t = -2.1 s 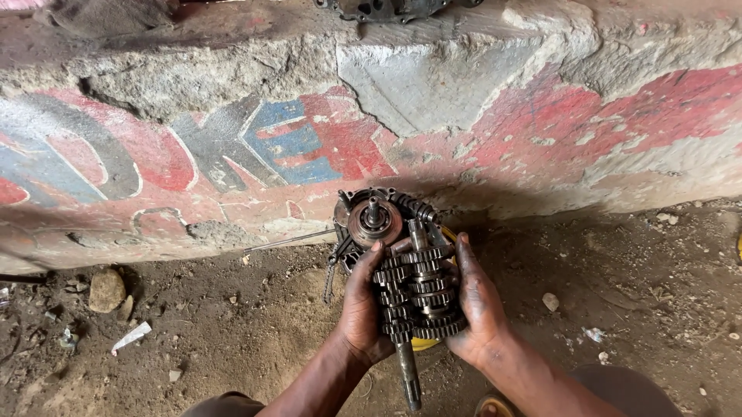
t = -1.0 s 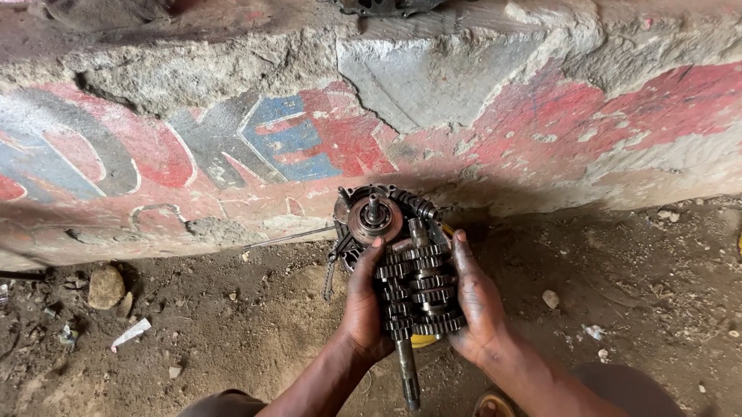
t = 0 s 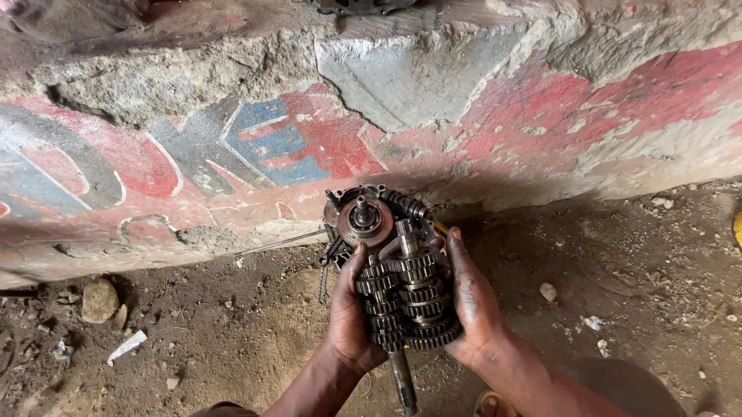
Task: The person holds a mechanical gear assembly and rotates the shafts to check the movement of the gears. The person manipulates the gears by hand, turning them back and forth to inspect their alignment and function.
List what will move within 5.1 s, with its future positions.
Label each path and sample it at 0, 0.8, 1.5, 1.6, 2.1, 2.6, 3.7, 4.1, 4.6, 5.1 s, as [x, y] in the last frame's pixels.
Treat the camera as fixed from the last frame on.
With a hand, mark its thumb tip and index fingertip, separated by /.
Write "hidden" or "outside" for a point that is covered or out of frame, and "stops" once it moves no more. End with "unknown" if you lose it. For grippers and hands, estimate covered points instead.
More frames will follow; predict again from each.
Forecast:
twin-shaft metal gear assembly: [406, 301] [406, 295] [412, 293] [410, 291] [403, 286] [371, 262] [366, 265] [364, 265] [361, 264] [355, 260]
left hand: [364, 245]/[411, 235] [361, 241]/[413, 245] [379, 254]/[410, 248] [381, 255]/[410, 250] [380, 259]/[401, 227] [332, 238]/[373, 209] [329, 238]/[361, 217] [326, 238]/[349, 227] [326, 239]/[354, 219] [318, 231]/[350, 212]
right hand: [459, 235]/[409, 244] [461, 235]/[415, 238] [460, 229]/[418, 233] [458, 228]/[413, 229] [459, 226]/[401, 230] [455, 262]/[419, 237] [397, 296]/[391, 273] [395, 301]/[379, 263] [390, 299]/[401, 261] [391, 297]/[387, 254]

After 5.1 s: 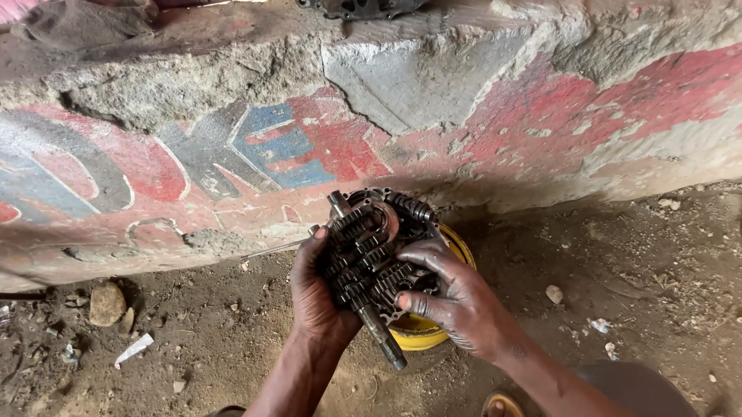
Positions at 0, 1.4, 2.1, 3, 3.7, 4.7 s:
twin-shaft metal gear assembly: [364, 262] [383, 277] [386, 278] [386, 276] [387, 275] [373, 264]
left hand: [327, 233]/[358, 215] [360, 260]/[381, 227] [358, 251]/[386, 238] [354, 246]/[383, 232] [360, 245]/[387, 232] [328, 242]/[373, 218]
right hand: [401, 299]/[396, 256] [419, 292]/[393, 256] [420, 288]/[403, 259] [418, 285]/[406, 254] [414, 285]/[402, 256] [425, 270]/[410, 262]

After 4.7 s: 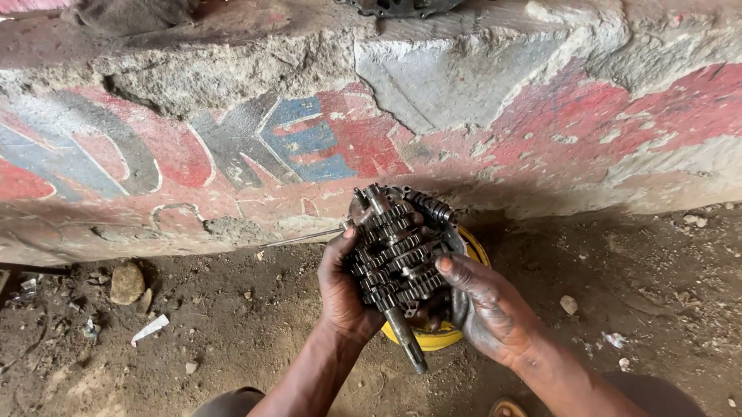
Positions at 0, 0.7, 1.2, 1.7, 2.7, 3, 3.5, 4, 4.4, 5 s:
left hand: [353, 232]/[397, 211] [361, 240]/[389, 219] [340, 221]/[398, 207] [340, 222]/[393, 208] [349, 223]/[391, 219] [352, 222]/[386, 221] [368, 234]/[401, 210] [352, 226]/[393, 211] [324, 216]/[402, 217] [323, 218]/[399, 211]
right hand: [445, 267]/[430, 258] [462, 270]/[436, 256] [413, 311]/[412, 249] [420, 311]/[421, 243] [418, 318]/[411, 246] [420, 316]/[411, 248] [420, 304]/[411, 246] [416, 308]/[402, 255] [412, 315]/[401, 260] [415, 310]/[412, 258]

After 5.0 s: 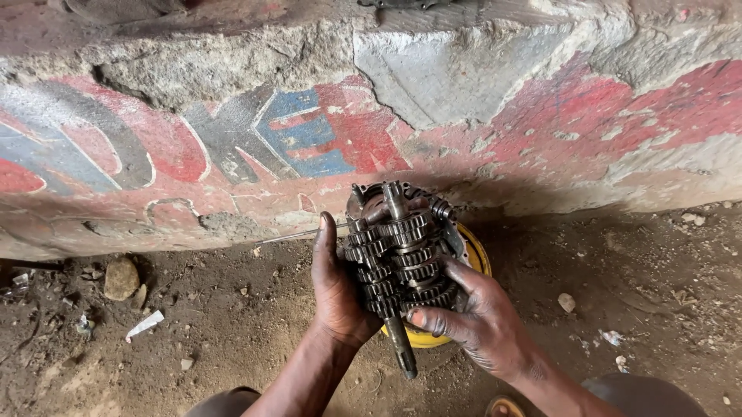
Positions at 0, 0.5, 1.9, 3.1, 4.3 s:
left hand: [324, 217]/[402, 210] [381, 275]/[385, 187] [346, 226]/[400, 204] [386, 256]/[400, 206] [400, 258]/[408, 242]
right hand: [419, 313]/[414, 258] [431, 300]/[403, 266] [426, 310]/[419, 251] [425, 306]/[409, 264] [417, 307]/[422, 262]

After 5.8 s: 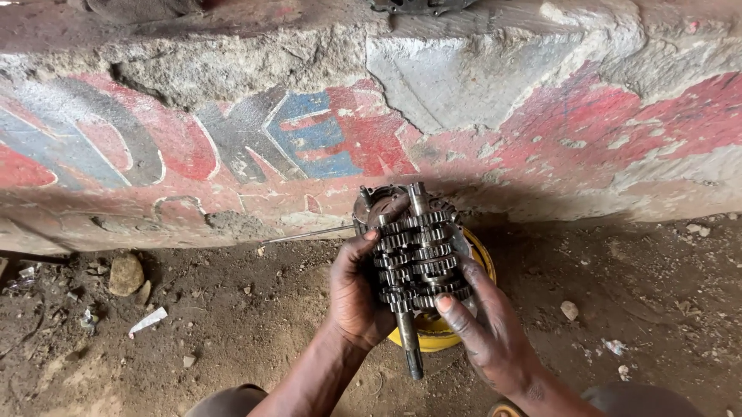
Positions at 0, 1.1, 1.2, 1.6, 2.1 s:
twin-shaft metal gear assembly: [417, 262] [410, 258] [410, 259] [403, 252] [395, 248]
left hand: [373, 235]/[403, 210] [365, 235]/[396, 208] [368, 239]/[398, 201] [358, 232]/[387, 195] [349, 232]/[380, 192]
right hand: [444, 301]/[431, 248] [428, 307]/[452, 240] [426, 308]/[451, 239] [430, 302]/[451, 261] [434, 300]/[437, 259]

